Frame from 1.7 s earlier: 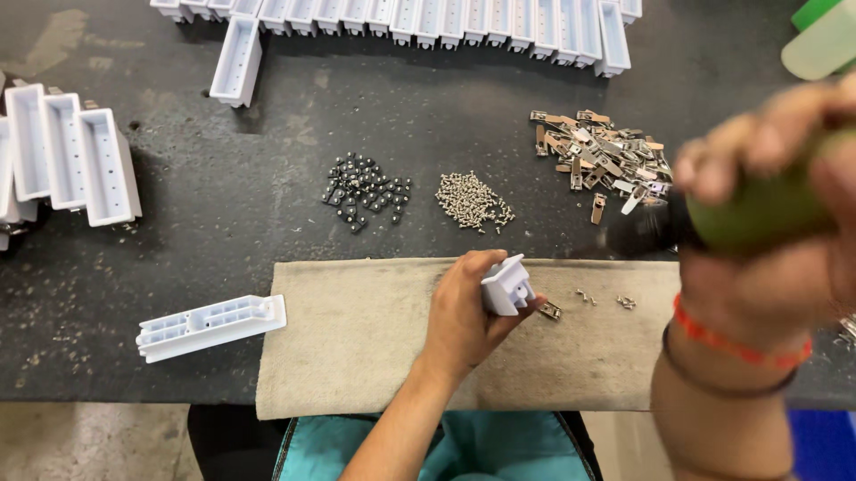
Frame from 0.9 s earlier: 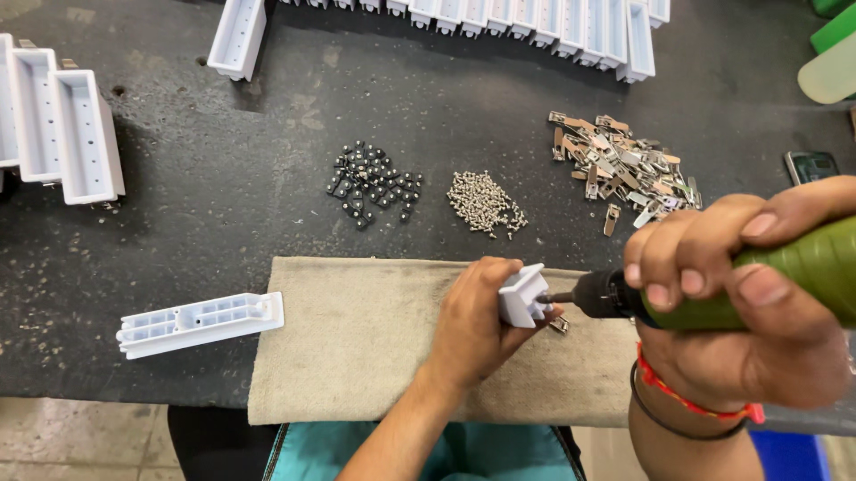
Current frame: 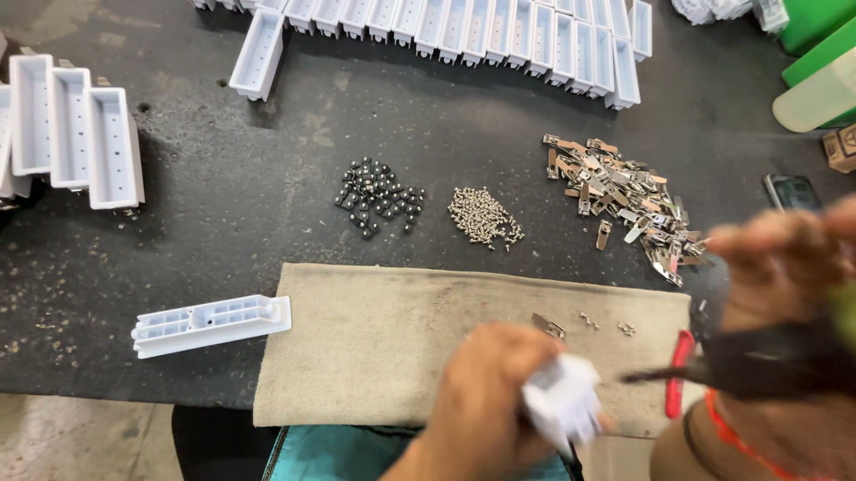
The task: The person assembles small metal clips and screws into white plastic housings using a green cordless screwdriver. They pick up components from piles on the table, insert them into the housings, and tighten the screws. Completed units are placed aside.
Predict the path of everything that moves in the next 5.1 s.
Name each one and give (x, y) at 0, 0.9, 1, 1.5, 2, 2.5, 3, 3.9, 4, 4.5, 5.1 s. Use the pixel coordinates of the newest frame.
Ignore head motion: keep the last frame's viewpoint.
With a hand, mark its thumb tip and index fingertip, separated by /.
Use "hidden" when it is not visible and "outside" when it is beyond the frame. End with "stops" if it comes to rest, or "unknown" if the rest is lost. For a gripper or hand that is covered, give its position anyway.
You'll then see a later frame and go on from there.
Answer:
green electric screwdriver: (802, 358) (825, 231) stops
white plastic housing: (562, 400) (494, 317) (494, 320) (502, 323) (508, 323) (510, 330) (495, 329) (517, 331) (520, 329) (522, 322) (516, 313)
small metal clip: (548, 326) (541, 327) (540, 324) (520, 331) (523, 333) (520, 336) (508, 334) (528, 338) (527, 336) (525, 330) (524, 323)
small silver screw: hidden hidden hidden hidden hidden hidden (501, 244) (532, 324) (528, 323) stops
left hand: (585, 413)/(551, 352) (539, 327)/(501, 278) (537, 331)/(500, 283) (525, 342)/(506, 285) (523, 351)/(518, 288) (540, 352)/(531, 290) (536, 349)/(517, 291) (556, 348)/(539, 291) (557, 346)/(540, 286) (557, 341)/(540, 277) (555, 334)/(536, 271)
right hand: outside/(803, 296) (542, 341)/(550, 322) (540, 337)/(548, 318) (510, 351)/(532, 333) (520, 354)/(531, 333) (520, 377)/(531, 340) (513, 253)/(509, 242) (546, 345)/(548, 324) (543, 339)/(538, 318) (548, 349)/(538, 322) (558, 342)/(539, 319)

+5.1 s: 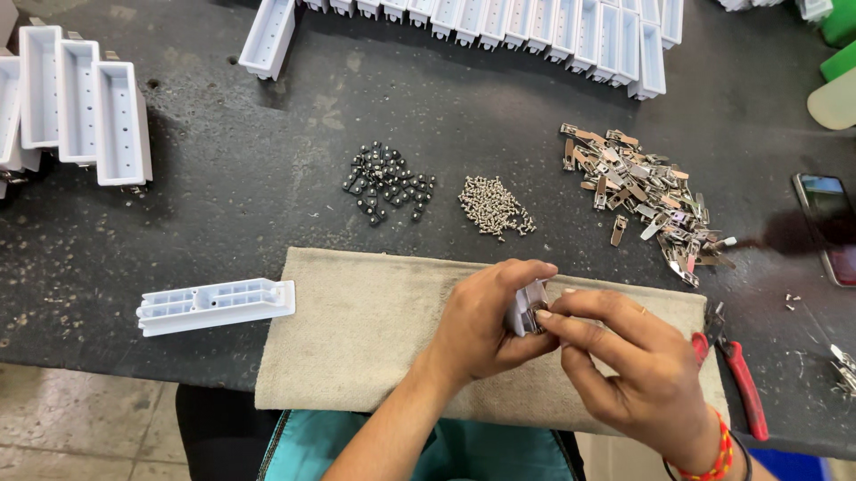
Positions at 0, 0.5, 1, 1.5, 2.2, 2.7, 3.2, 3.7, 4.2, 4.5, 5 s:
green electric screwdriver: (819, 230) (819, 230) outside (783, 331) (773, 352) (793, 394) (783, 296) outside outside stops
white plastic housing: (526, 307) (492, 318) (517, 306) (533, 307) (542, 313) (555, 339) (543, 312) (446, 230) (110, 117) (140, 134) (140, 134)
small metal clip: (534, 318) (488, 329) (516, 317) (542, 315) (554, 320) (570, 345) (557, 319) hidden hidden hidden hidden
small silver screw: (538, 313) (539, 313) (540, 314) (542, 315) (558, 317) (574, 341) (560, 313) hidden hidden hidden hidden
left hand: (565, 330)/(549, 265) (516, 341)/(502, 280) (545, 323)/(527, 266) (571, 324)/(550, 265) (587, 332)/(563, 272) (600, 356)/(572, 295) (591, 329)/(565, 269) (494, 237)/(450, 153) (191, 65)/(135, 17) (242, 89)/(177, 25) (549, 294)/(522, 292)
right hand: (567, 339)/(549, 314) (562, 355)/(554, 332) outside (812, 343)/(801, 301) (783, 357)/(778, 322) (795, 399)/(814, 337) (798, 306)/(756, 274) (696, 269)/(678, 254) (605, 302)/(599, 289) (587, 333)/(578, 319) (648, 76)/(668, 71)

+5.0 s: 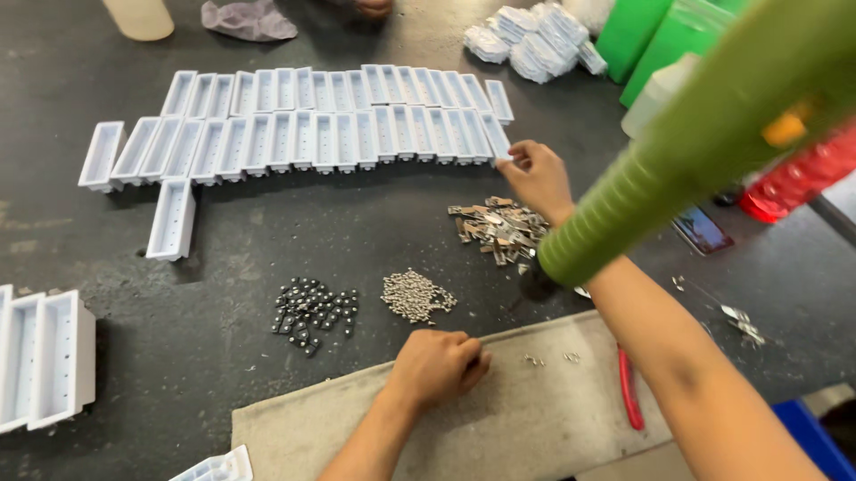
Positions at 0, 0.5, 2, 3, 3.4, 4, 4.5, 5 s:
bunch of white plastic housings: (471, 135) (471, 135) (472, 133) (525, 153) (733, 197) (833, 271) (806, 256) hidden
left hand: (493, 351)/(470, 359) (516, 355)/(495, 367) (516, 354)/(499, 366) (505, 351)/(488, 359) (469, 351)/(448, 360) (439, 358)/(411, 366) (467, 348)/(440, 355) (472, 320)/(457, 333)
right hand: (496, 153)/(509, 144) (473, 136)/(497, 119) (454, 149)/(476, 145) (531, 168)/(545, 161) (752, 236)/(772, 233) (791, 266)/(823, 275) (692, 180)/(705, 178) (425, 146)/(433, 144)

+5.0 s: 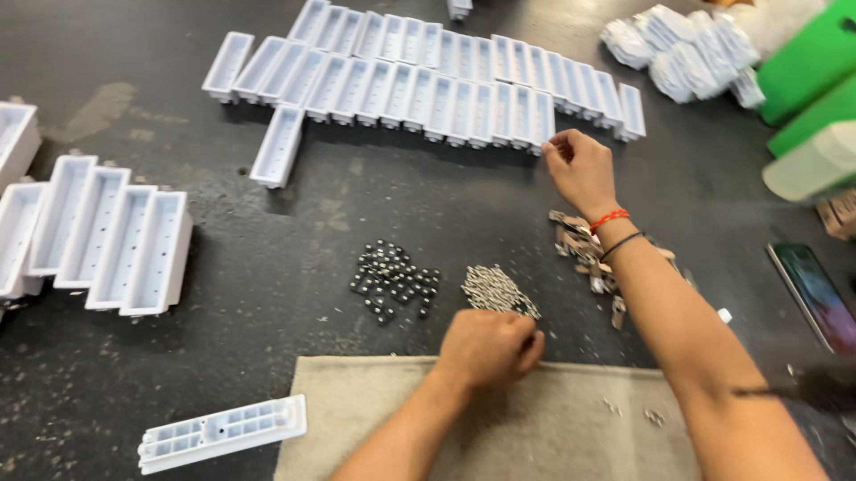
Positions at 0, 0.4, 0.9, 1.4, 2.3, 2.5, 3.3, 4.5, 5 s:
bunch of white plastic housings: (514, 115) (515, 115) (530, 139) (746, 218) hidden hidden hidden hidden hidden
bunch of white plastic housings: (436, 104) (436, 104) (436, 104) (436, 104) (436, 104) (436, 104) (433, 96) (452, 180) (451, 406)
left hand: (540, 334)/(518, 342) (556, 340)/(536, 353) (555, 335)/(534, 346) (524, 331)/(504, 340) (497, 331)/(470, 338) (514, 322)/(491, 329) (462, 269)/(456, 279) (404, 235)/(407, 242) (282, 228)/(295, 236)
right hand: (540, 136)/(548, 136) (482, 125)/(516, 110) (525, 151)/(543, 147) (744, 255)/(760, 249) unknown

